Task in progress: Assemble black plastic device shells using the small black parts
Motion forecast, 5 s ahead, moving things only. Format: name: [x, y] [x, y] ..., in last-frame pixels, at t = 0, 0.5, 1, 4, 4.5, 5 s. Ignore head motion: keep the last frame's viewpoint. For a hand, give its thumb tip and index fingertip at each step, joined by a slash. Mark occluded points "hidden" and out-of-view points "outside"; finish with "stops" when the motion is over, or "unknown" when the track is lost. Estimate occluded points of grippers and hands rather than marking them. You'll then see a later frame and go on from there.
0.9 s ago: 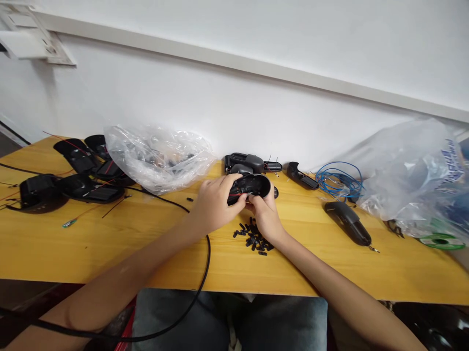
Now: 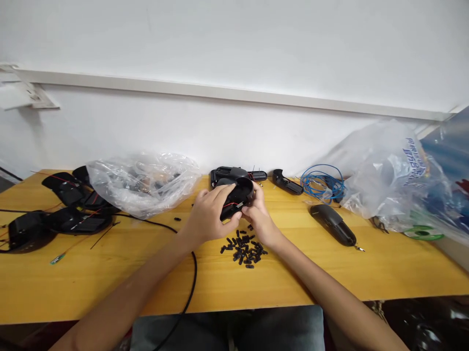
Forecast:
black plastic shell with wires: [237, 197] [233, 196] [340, 202] hidden hidden hidden
black plastic shell with wires: hidden hidden [242, 195] [222, 185] [217, 182] [222, 194]
left hand: [235, 210]/[238, 186] [234, 205]/[233, 188] [205, 192]/[204, 176] [222, 186]/[231, 192] [220, 174]/[228, 182] [224, 187]/[231, 195]
right hand: [242, 208]/[244, 182] [238, 198]/[238, 179] [330, 204]/[338, 189] [232, 201]/[233, 189] [251, 204]/[246, 203] [251, 226]/[249, 226]

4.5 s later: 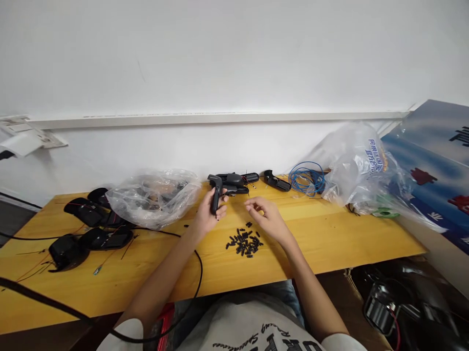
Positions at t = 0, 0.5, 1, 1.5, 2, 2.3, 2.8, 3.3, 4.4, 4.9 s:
black plastic shell with wires: [216, 194] [221, 202] [224, 205] [225, 205] [227, 208] [227, 208] [230, 210] [232, 213] [238, 216] [237, 219]
left hand: [218, 187]/[225, 192] [223, 197]/[230, 202] [226, 200]/[228, 206] [228, 202]/[228, 207] [230, 204]/[231, 205] [230, 204]/[231, 205] [235, 207]/[231, 203] [235, 212]/[234, 203] [239, 232]/[237, 209] [235, 231]/[235, 210]
right hand: [246, 209]/[242, 208] [249, 225]/[247, 226] [250, 218]/[249, 220] [236, 209]/[234, 208] [240, 209]/[240, 209] [239, 208]/[239, 207] [238, 210]/[240, 207] [235, 217]/[235, 202] [240, 229]/[244, 203] [240, 235]/[249, 205]

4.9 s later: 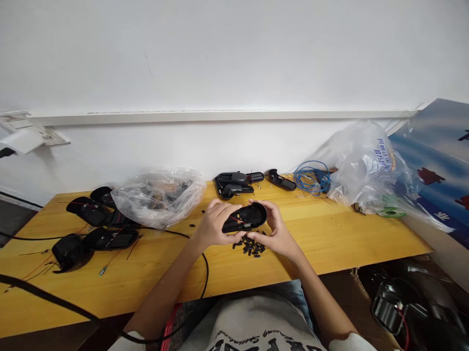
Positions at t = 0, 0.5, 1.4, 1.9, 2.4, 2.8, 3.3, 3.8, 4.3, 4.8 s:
black plastic shell with wires: [245, 217] [246, 223] [245, 211] [244, 202] [246, 201] [247, 199] [247, 209] [247, 212] [246, 210] [250, 210]
left hand: [243, 230]/[243, 209] [246, 234]/[245, 211] [246, 220]/[246, 207] [244, 208]/[242, 194] [245, 206]/[245, 197] [247, 210]/[245, 190] [243, 223]/[249, 201] [248, 222]/[251, 204] [246, 219]/[249, 209] [252, 219]/[255, 205]
right hand: [248, 234]/[257, 204] [253, 236]/[256, 205] [251, 219]/[254, 196] [250, 205]/[250, 189] [249, 207]/[248, 191] [252, 207]/[251, 187] [248, 226]/[257, 190] [252, 220]/[257, 193] [255, 214]/[254, 187] [257, 216]/[260, 190]

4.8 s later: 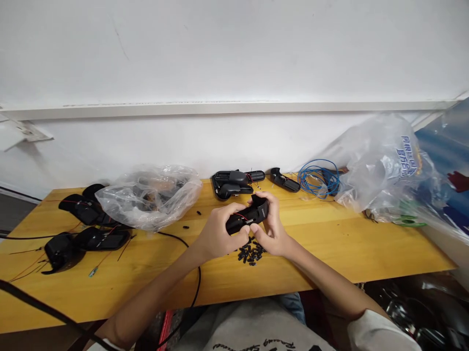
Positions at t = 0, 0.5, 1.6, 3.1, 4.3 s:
black plastic shell with wires: [248, 214] [239, 203] [260, 210] [344, 234] [344, 234]
black plastic shell with wires: [284, 180] [284, 180] [284, 180] [277, 178] [230, 222]
left hand: [247, 228]/[252, 212] [240, 213]/[241, 194] [243, 183]/[256, 182] [240, 218]/[245, 215] unknown
right hand: [252, 227]/[257, 197] [244, 210]/[249, 177] [258, 195]/[246, 203] [277, 184]/[281, 176] [241, 207]/[227, 218]

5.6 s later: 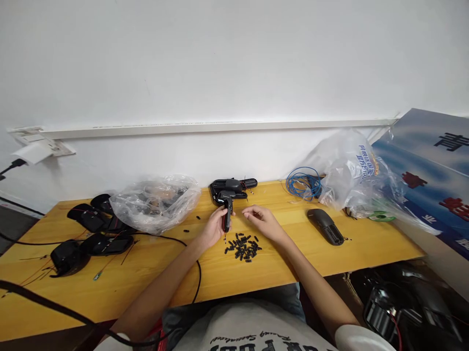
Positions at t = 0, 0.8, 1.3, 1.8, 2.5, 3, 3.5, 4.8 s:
black plastic shell with wires: [226, 212] [232, 215] [232, 217] [232, 216] [235, 216] [235, 216] [234, 219] [241, 214]
left hand: [229, 210]/[229, 210] [235, 213]/[233, 208] [236, 213]/[232, 208] [234, 213]/[232, 208] [243, 228]/[237, 206] [235, 226]/[235, 206] [234, 230]/[235, 209] [237, 223]/[236, 206]
right hand: [244, 214]/[242, 216] [240, 214]/[243, 210] [239, 213]/[241, 213] [238, 214]/[241, 214] [239, 225]/[235, 208] [239, 228]/[242, 203] [239, 233]/[240, 204] [242, 217]/[244, 200]

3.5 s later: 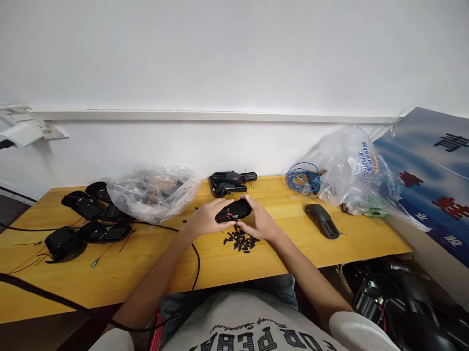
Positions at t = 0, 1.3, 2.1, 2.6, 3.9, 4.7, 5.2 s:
black plastic shell with wires: [322, 220] [322, 220] [322, 220] [322, 220] [353, 230] hidden hidden
black plastic shell with wires: [234, 211] [240, 206] [240, 205] [249, 213] [361, 238] hidden hidden
black plastic shell with wires: [230, 188] [230, 188] [230, 188] [230, 188] [230, 188] [233, 186] [226, 175]
left hand: [233, 222]/[235, 202] [236, 215]/[236, 198] [239, 211]/[240, 199] [247, 222]/[248, 202] [226, 197]/[219, 184] [223, 189]/[223, 181] [229, 185]/[226, 181]
right hand: [238, 224]/[240, 196] [241, 210]/[244, 192] [245, 210]/[246, 191] [257, 218]/[252, 198] [335, 230]/[356, 219] unknown

